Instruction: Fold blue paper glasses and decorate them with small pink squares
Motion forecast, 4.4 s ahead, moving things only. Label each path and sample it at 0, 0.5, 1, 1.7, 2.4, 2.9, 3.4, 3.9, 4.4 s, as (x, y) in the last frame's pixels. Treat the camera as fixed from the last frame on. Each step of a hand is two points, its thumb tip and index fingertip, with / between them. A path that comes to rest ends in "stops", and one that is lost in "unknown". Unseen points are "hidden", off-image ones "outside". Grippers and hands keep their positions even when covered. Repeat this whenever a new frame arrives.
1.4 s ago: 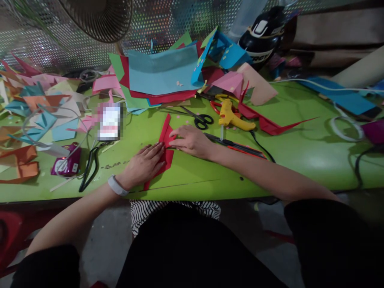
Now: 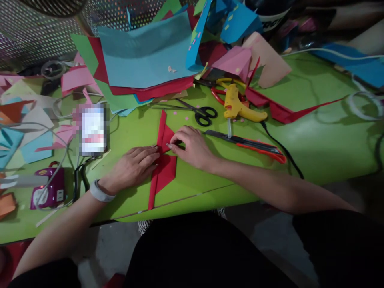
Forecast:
left hand: (157, 167)/(164, 155) (164, 176)/(166, 152) (164, 174)/(167, 151) (164, 174)/(167, 151) (167, 174)/(167, 152) (167, 173)/(167, 152) (167, 173)/(166, 152) (164, 155)/(161, 147) (174, 156)/(156, 160)
right hand: (169, 144)/(172, 147) (169, 145)/(170, 144) (175, 156)/(167, 147) (174, 160)/(168, 148) (179, 142)/(175, 135) (168, 152)/(175, 153) (176, 148)/(187, 147) (168, 154)/(177, 152) (170, 152)/(178, 152)

